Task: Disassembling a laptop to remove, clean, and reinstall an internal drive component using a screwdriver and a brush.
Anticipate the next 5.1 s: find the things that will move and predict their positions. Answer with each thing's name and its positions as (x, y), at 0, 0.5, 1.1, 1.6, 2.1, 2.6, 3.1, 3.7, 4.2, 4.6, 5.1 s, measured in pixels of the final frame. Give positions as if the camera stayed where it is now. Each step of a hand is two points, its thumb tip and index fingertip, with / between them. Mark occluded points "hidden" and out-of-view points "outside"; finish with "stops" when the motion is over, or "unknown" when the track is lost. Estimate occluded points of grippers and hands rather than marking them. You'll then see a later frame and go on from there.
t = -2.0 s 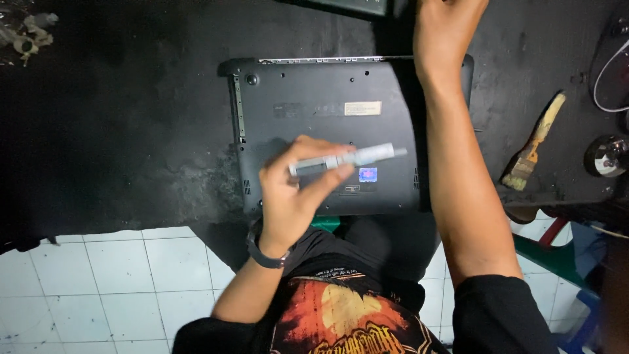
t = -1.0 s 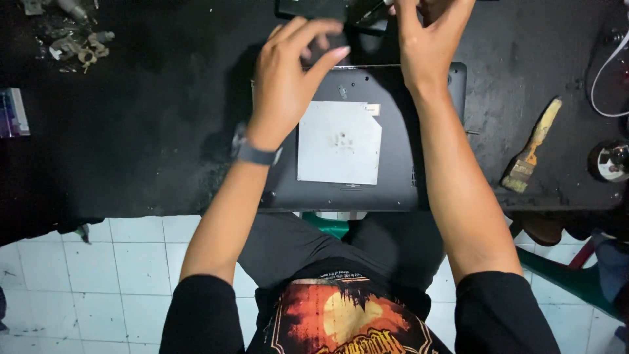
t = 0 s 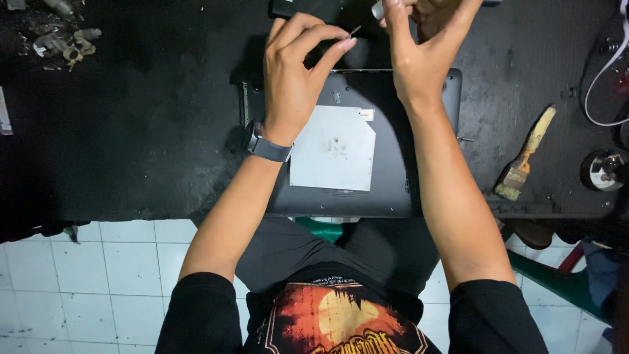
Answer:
black and white screwdriver: (385, 6) (378, 11) (380, 1) (369, 7) (319, 3) (262, 27) (236, 23) (274, 32) (272, 38) (278, 39) (291, 42)
metal screwdriver bit: (354, 31) (352, 33) hidden hidden hidden (311, 38) (323, 31) (465, 59) (459, 53) stops
metal screwdriver bit: (466, 139) (466, 139) (466, 139) (466, 139) (466, 139) (466, 139) (466, 139) (464, 140) (463, 142) (462, 143) (432, 79)
left hand: (349, 38)/(346, 36) (347, 39)/(343, 37) (333, 25)/(329, 28) (325, 18)/(324, 23) (325, 26)/(329, 23) (252, 6)/outside (234, 6)/outside (281, 9)/(283, 2) (288, 13)/(290, 0) (299, 16)/(299, 4) (347, 40)/(344, 35)
right hand: outside (390, 2)/outside (368, 5)/outside (379, 6)/outside (325, 35)/(339, 20) (324, 39)/(341, 49) (328, 31)/(332, 43) (472, 65)/(484, 62) (487, 78)/(496, 68) (466, 146)/(476, 138) (439, 92)/(437, 79)

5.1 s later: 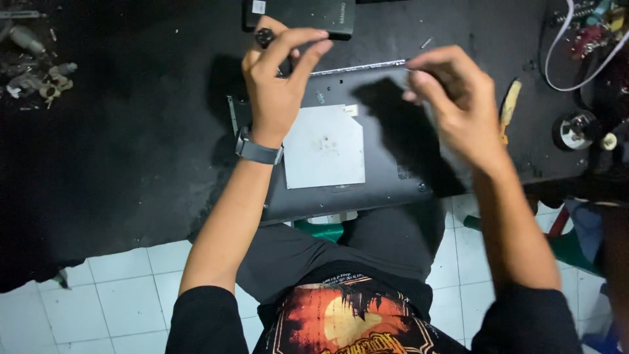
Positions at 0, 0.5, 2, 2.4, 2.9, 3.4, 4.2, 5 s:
black and white screwdriver: (273, 49) (284, 48) (277, 61) (278, 60) (282, 64) (347, 29) (439, 56) (439, 53)
metal screwdriver bit: (408, 67) (362, 42) (317, 88) (322, 89) hidden hidden (362, 55) (361, 56)
left hand: (325, 41)/(322, 36) (337, 48)/(329, 40) (270, 32)/(273, 28) (263, 30)/(269, 26) (266, 34)/(275, 27) (305, 36)/(310, 31) (354, 61)/(354, 51) (358, 62)/(356, 52)
right hand: (416, 78)/(412, 66) (370, 50)/(369, 32) (323, 97)/(338, 99) (322, 96)/(338, 97) (322, 98)/(335, 90) (354, 63)/(369, 26) (408, 59)/(499, 44) (408, 57)/(498, 46)

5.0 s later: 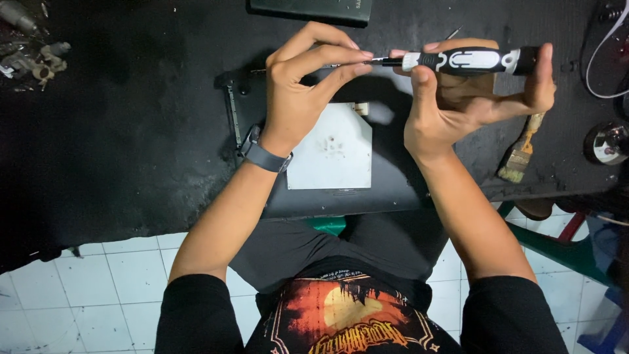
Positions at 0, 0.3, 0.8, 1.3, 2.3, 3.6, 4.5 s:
silver optical drive: (329, 147) (329, 147) (329, 147) (327, 146) (287, 182) (303, 186) (304, 192)
black and white screwdriver: (466, 61) (457, 63) (467, 39) (414, 29) (396, 105) hidden (467, 115)
metal screwdriver bit: (372, 62) (370, 60) (380, 50) (376, 86) (402, 148) hidden hidden
small metal bracket: hidden hidden (326, 94) (326, 94) (326, 94) (326, 94) (317, 190)
left hand: (370, 64)/(369, 53) (368, 64)/(369, 56) (344, 43)/(344, 26) (333, 158)/(311, 102) (282, 192)/(278, 165) (309, 205)/(302, 192) (308, 208)/(300, 190)
right hand: (428, 61)/(540, 60) (413, 56)/(528, 62) (432, 42)/(538, 38) (406, 32)/outside (382, 95)/(398, 67) (392, 82)/(399, 75) (321, 193)/(328, 202)

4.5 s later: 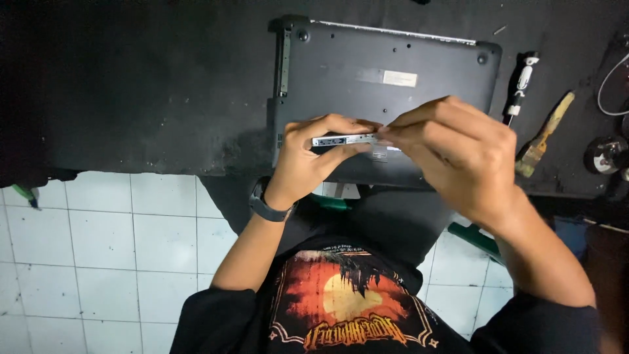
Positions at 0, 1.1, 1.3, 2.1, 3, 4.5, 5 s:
silver optical drive: (356, 141) (357, 141) (362, 140) (362, 141) (361, 147) (362, 150) (381, 139)
small metal bracket: (379, 134) (370, 136) (371, 135) (367, 137) (367, 146) (372, 149) (372, 143)
left hand: (368, 150)/(367, 129) (365, 143)/(361, 132) (365, 140)/(362, 134) (366, 147)/(364, 131) (366, 156)/(363, 140) (366, 158)/(364, 143) (373, 151)/(368, 139)
right hand: (391, 133)/(399, 140) (377, 141)/(390, 115) (377, 141)/(384, 128) (377, 144)/(383, 134) (373, 150)/(383, 145) (379, 154)/(387, 138) (558, 74)/(572, 61)

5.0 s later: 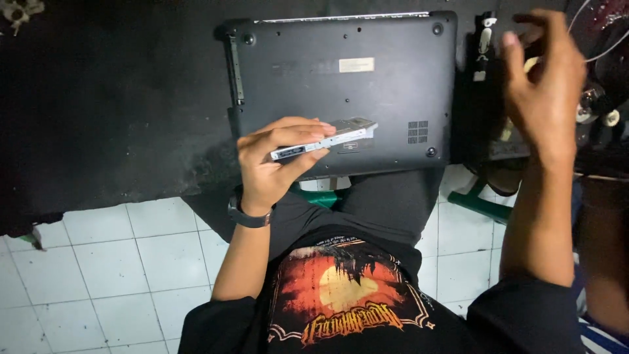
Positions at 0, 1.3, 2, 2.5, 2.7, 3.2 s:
silver optical drive: (324, 141) (312, 146) stops
black and white screwdriver: (485, 45) (403, 109) (370, 145) (364, 157) (364, 144) (346, 152)
right hand: (507, 36)/(519, 20) (383, 124)/(487, 83) (377, 165)/(382, 135) (386, 158)/(351, 142) (400, 146)/(358, 149) (336, 153)/(381, 146)

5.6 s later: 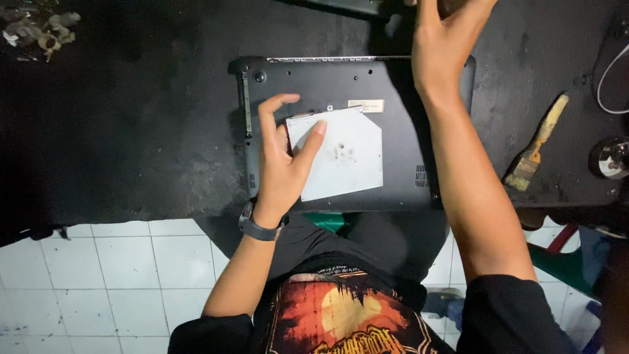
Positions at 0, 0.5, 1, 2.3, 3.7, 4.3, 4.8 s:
black and white screwdriver: hidden hidden (396, 74) (396, 96) (387, 110) (448, 79) (508, 80)
metal screwdriver bit: hidden hidden (332, 126) (333, 136) (330, 138) (368, 114) (407, 104)
left hand: (320, 127)/(298, 103) (325, 131)/(334, 122) (330, 137)/(330, 128) (338, 138)/(328, 137) (336, 140)/(327, 135) (335, 148)/(325, 138) (340, 137)/(319, 119)

